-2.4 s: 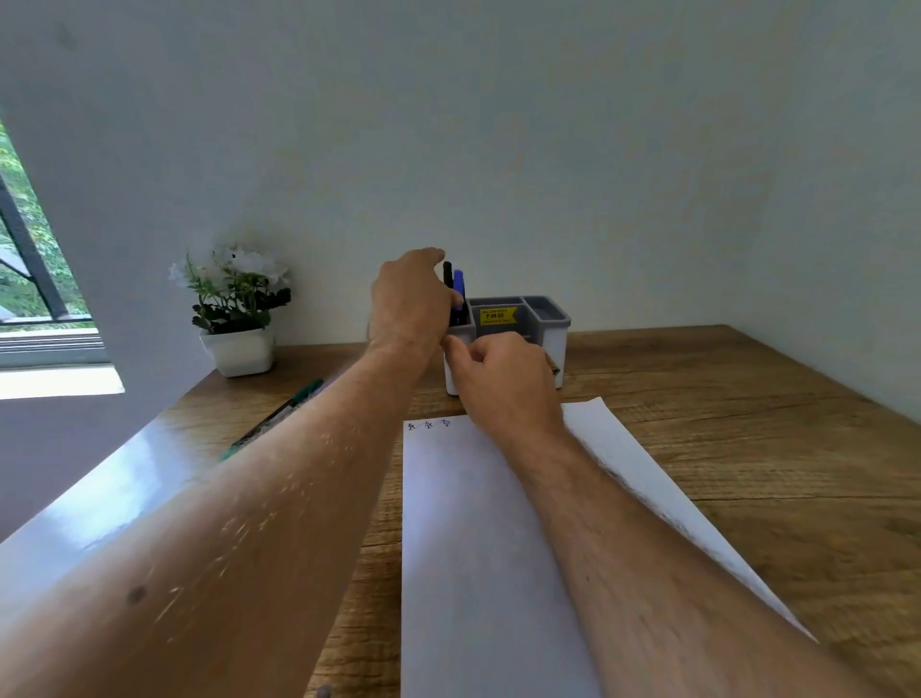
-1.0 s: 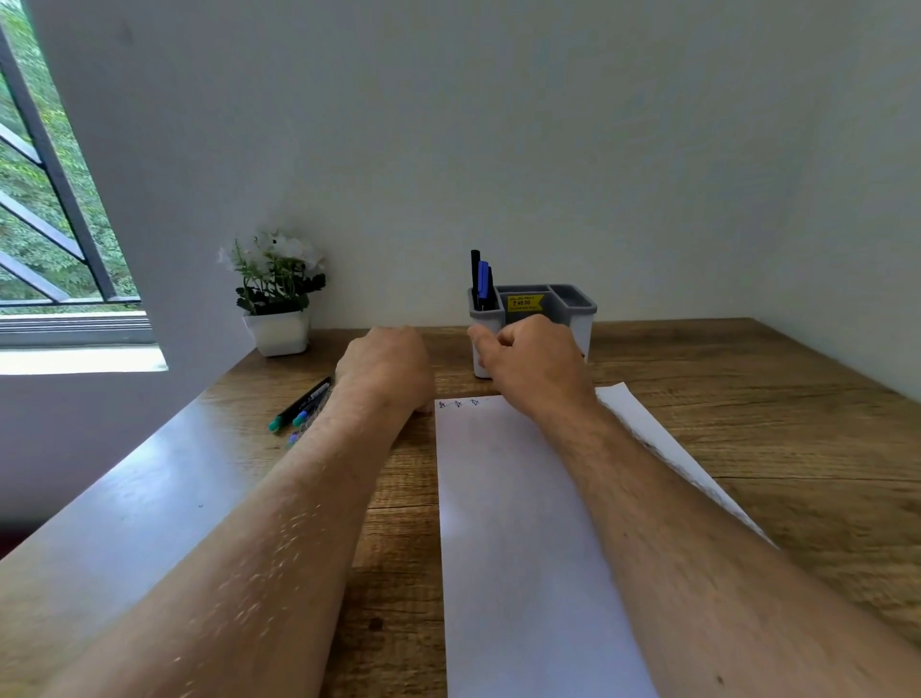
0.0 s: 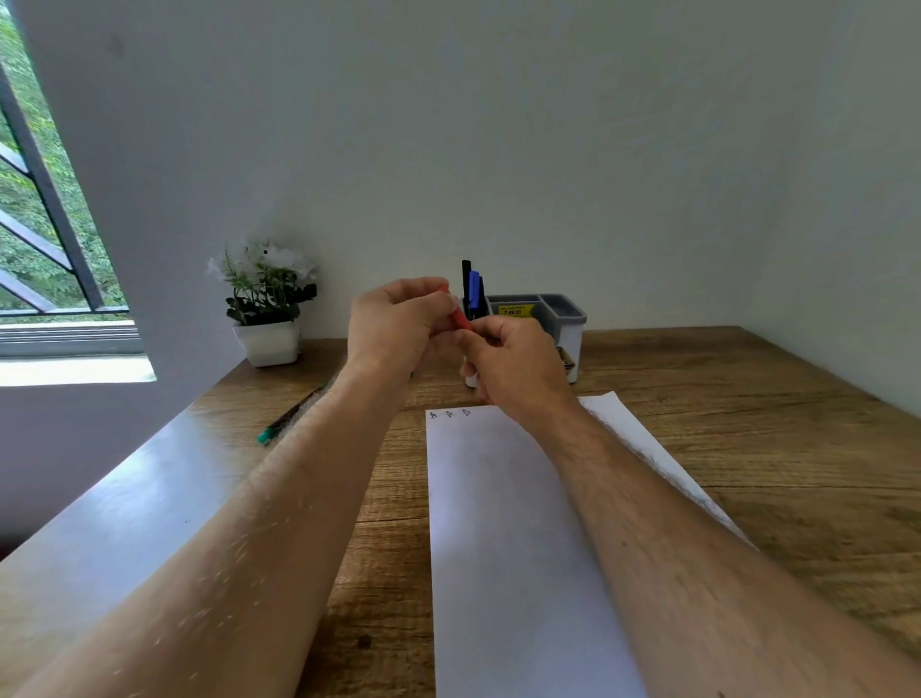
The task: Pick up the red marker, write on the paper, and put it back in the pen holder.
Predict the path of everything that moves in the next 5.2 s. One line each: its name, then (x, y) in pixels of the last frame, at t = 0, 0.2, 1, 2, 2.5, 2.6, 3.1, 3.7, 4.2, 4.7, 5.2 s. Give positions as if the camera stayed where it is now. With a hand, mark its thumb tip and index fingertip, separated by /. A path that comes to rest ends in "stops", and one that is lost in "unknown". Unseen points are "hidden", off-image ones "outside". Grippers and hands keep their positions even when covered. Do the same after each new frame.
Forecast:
thin red marker: (469, 327) (472, 320) (493, 306) (525, 300) (532, 355) (530, 355) (525, 359) (523, 360) (532, 355) (552, 329) (544, 319)
red marker cap: (456, 315) (462, 310) (447, 274) hidden hidden hidden hidden hidden hidden (437, 340) (445, 330)
left hand: (451, 300)/(445, 288) (458, 294)/(448, 289) (430, 275)/(425, 270) (421, 300)/(410, 320) (468, 413)/(468, 403) (468, 417)/(473, 399) (471, 417)/(475, 399) (470, 416)/(473, 399) (469, 416)/(477, 399) (427, 325)/(460, 324) (429, 329)/(446, 317)
right hand: (456, 328)/(452, 329) (465, 315)/(457, 325) (502, 315)/(485, 339) (506, 311)/(499, 325) (492, 366)/(498, 374) (491, 367)/(499, 374) (486, 373)/(499, 383) (483, 372)/(494, 382) (491, 366)/(508, 369) (508, 334)/(510, 338) (499, 314)/(495, 315)

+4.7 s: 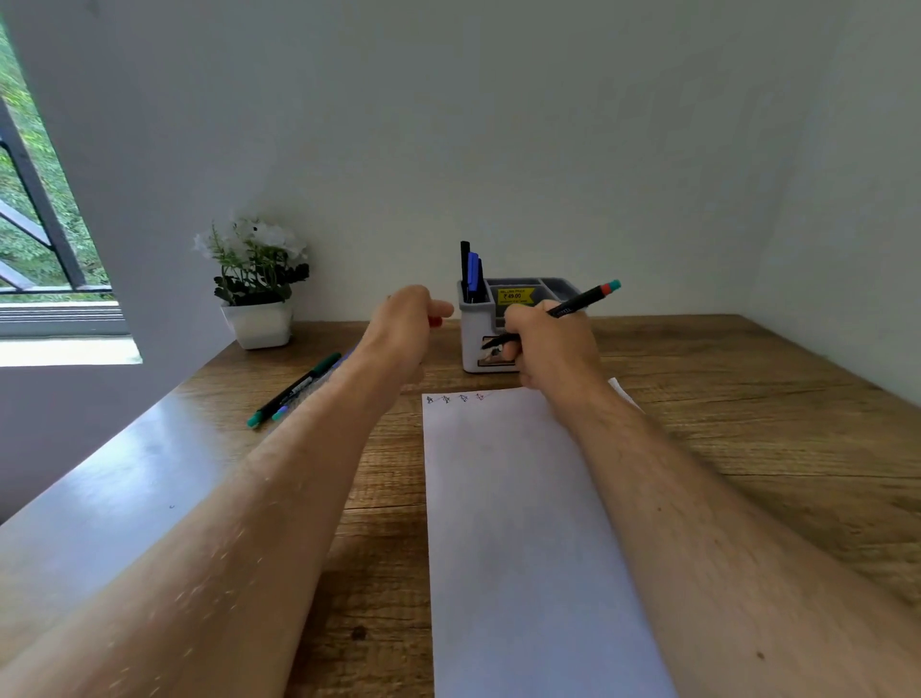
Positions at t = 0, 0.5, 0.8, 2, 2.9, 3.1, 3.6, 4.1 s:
thin red marker: (554, 312) (546, 302) (541, 303) (471, 307) (459, 320) (459, 317) (440, 238) (481, 269)
red marker cap: (435, 322) (442, 313) (446, 313) (426, 286) (416, 287) (425, 283) (409, 191) (478, 242)
left hand: (424, 306)/(458, 307) (426, 310)/(444, 299) (436, 309)/(454, 309) (406, 272)/(402, 269) (432, 299)/(409, 276) (443, 306)/(411, 266) (434, 219)/(393, 156) (483, 268)/(484, 214)
right hand: (508, 317)/(510, 322) (499, 297)/(496, 297) (496, 297)/(492, 301) (475, 319)/(479, 307) (473, 326)/(472, 329) (473, 325)/(473, 329) (494, 306)/(489, 335) (487, 301)/(486, 335)

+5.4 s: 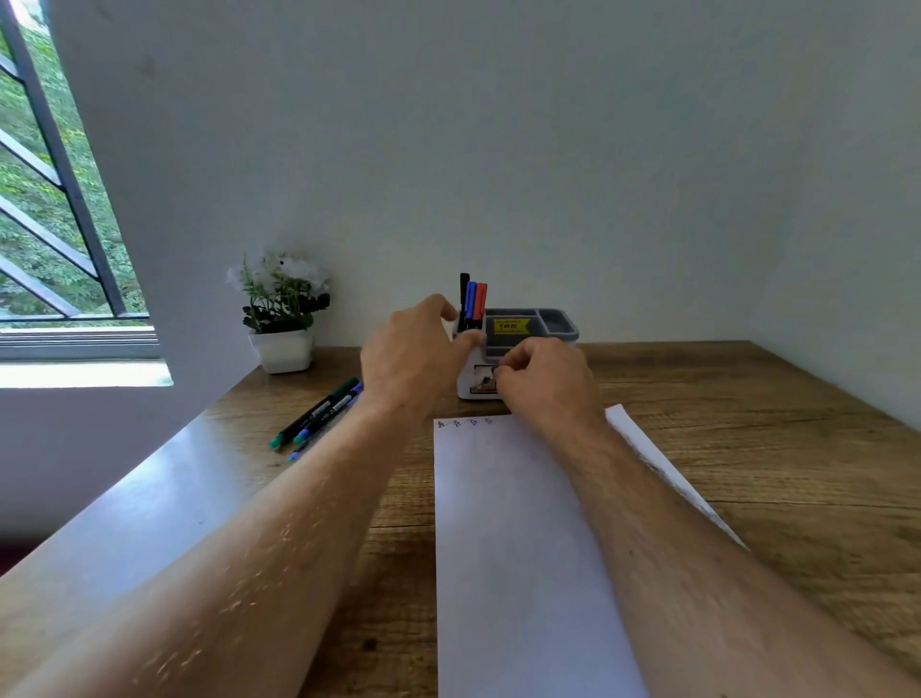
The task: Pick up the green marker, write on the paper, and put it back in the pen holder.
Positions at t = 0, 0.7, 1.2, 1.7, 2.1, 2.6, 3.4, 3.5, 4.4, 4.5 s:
thin green marker: (314, 413) (423, 383) (431, 385) (431, 386) (439, 374) (465, 326) (462, 328) (463, 330) (517, 338) (520, 340)
green marker cap: (345, 389) (426, 380) (432, 382) (436, 382) (440, 371) (472, 275) (462, 314) (462, 315) hidden hidden
left hand: (478, 331)/(448, 316) (421, 396)/(380, 389) (431, 399)/(398, 379) (435, 396)/(408, 385) (442, 388)/(421, 382) (486, 317)/(473, 337) (454, 287)/(469, 304) (455, 288)/(470, 305) (448, 345)/(482, 332) (476, 366)/(503, 372)
right hand: (498, 366)/(500, 363) (493, 369)/(490, 368) (491, 368)/(489, 366) (490, 370)/(487, 371) (486, 367)/(485, 370) (495, 308)/(475, 318) (473, 318)/(470, 335) (471, 316)/(469, 339) (538, 318)/(529, 286) (550, 318)/(529, 292)

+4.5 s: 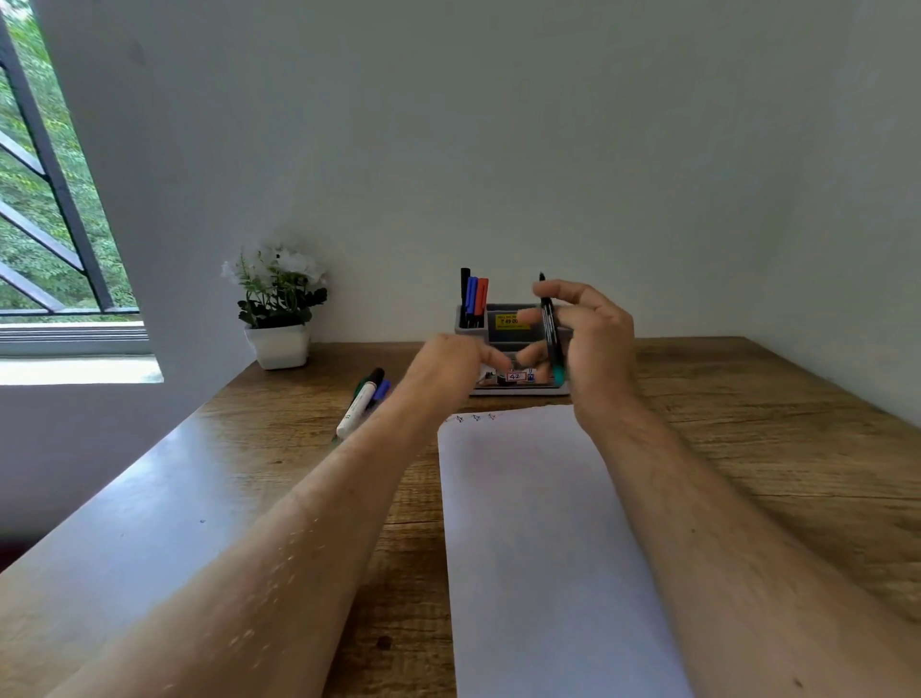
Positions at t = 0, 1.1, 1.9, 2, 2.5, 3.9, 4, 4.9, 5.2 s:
thin green marker: (551, 330) (553, 361) (554, 364) (548, 367) (555, 363) (538, 333) (538, 333) (498, 335) (482, 347)
left hand: (484, 360)/(511, 366) (499, 426)/(497, 405) (501, 426)/(499, 405) (500, 425)/(499, 404) (500, 425)/(498, 404) (464, 317)/(456, 305) (468, 318)/(458, 305) (435, 302)/(423, 303) (429, 314)/(418, 308)
right hand: (559, 311)/(538, 285) (508, 379)/(520, 389) (509, 382)/(525, 392) (508, 381)/(520, 392) (515, 379)/(530, 387) (532, 327)/(516, 324) (530, 326)/(513, 324) (515, 338)/(508, 331) (494, 360)/(489, 345)

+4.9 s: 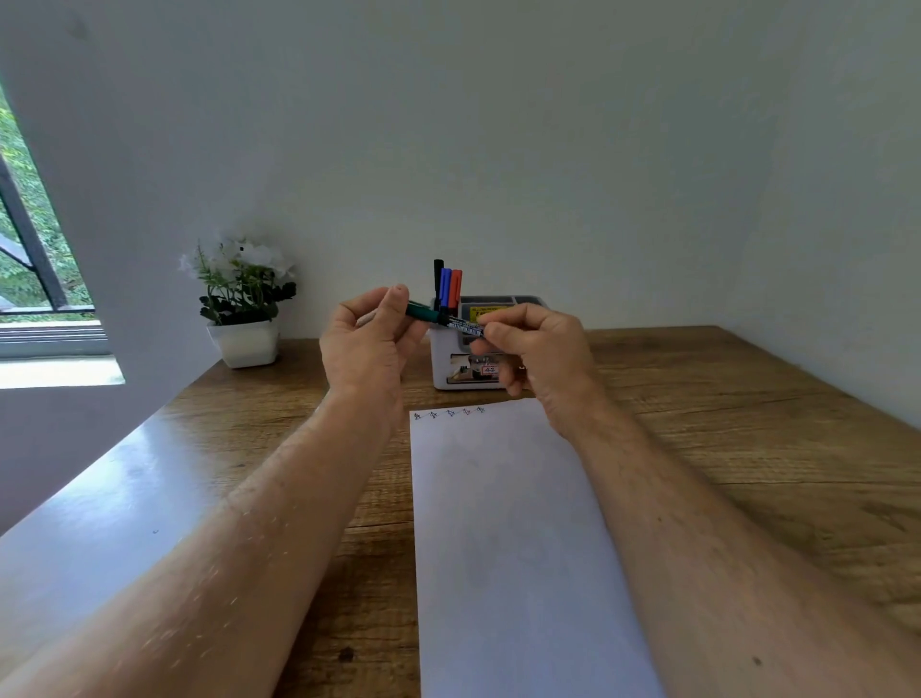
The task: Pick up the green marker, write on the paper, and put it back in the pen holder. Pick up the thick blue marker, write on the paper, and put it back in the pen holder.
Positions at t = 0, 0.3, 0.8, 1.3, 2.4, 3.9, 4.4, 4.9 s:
thin green marker: (468, 328) (453, 340) (459, 339) (460, 294) (542, 296) (528, 285) stops
green marker cap: (423, 312) (415, 323) (421, 313) (420, 250) (537, 261) (530, 276) stops
thick blue marker: hidden hidden hidden hidden hidden (404, 375) (397, 381) (461, 318)
thick blue marker cap: hidden hidden hidden hidden hidden (407, 372) (411, 338) (453, 257)
left hand: (402, 295)/(390, 295) (397, 307)/(385, 301) (414, 306)/(398, 292) (444, 277)/(410, 224) (522, 274)/(523, 259) (402, 375)/(378, 369) (418, 337)/(387, 355) (461, 274)/(467, 302)
right hand: (487, 331)/(479, 323) (465, 353)/(461, 339) (484, 346)/(469, 347) (491, 313)/(483, 333) (577, 304)/(552, 326) (513, 312)/(501, 331) (511, 312)/(499, 336) (458, 311)/(463, 295)

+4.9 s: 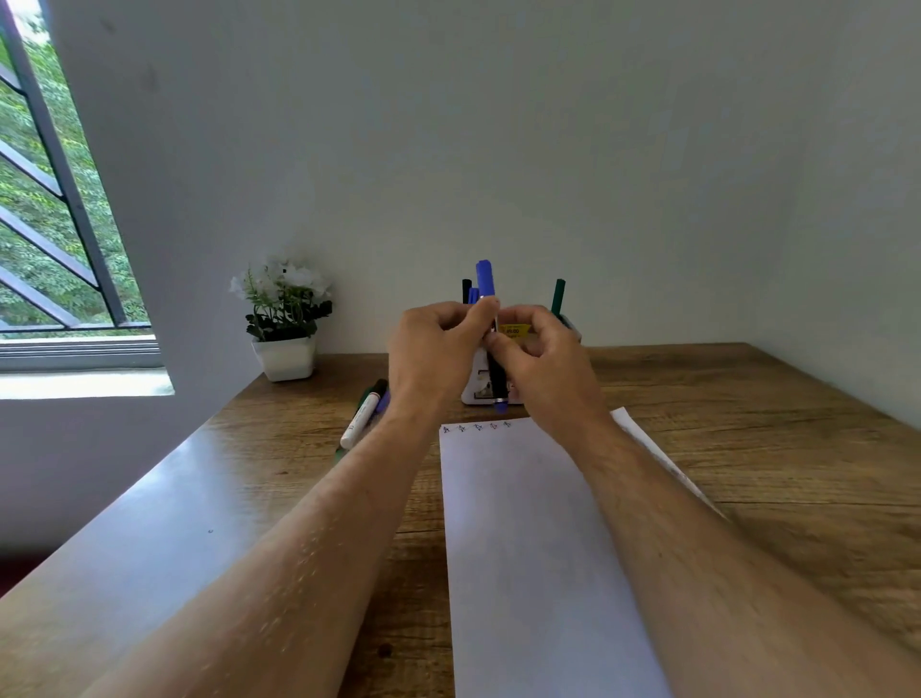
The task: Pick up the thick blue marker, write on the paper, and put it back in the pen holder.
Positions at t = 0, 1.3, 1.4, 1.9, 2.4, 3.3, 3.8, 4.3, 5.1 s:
thick blue marker: (492, 337) (498, 327) (499, 331) (517, 321) (545, 313) (554, 349) (558, 367) stops
thick blue marker cap: (485, 279) (482, 303) (472, 302) (465, 300) (452, 364) hidden hidden hidden hidden
left hand: (493, 295)/(498, 321) (480, 294)/(485, 306) (471, 293)/(479, 308) (459, 309)/(457, 296) (448, 351)/(459, 352) (504, 423)/(505, 404) stops
right hand: (489, 330)/(493, 314) (495, 316)/(484, 347) (490, 319)/(485, 354) (509, 304)/(506, 353) (542, 310)/(543, 271) (530, 358)/(528, 369) (531, 382)/(534, 397) (531, 379)/(535, 394) (527, 379)/(539, 391)

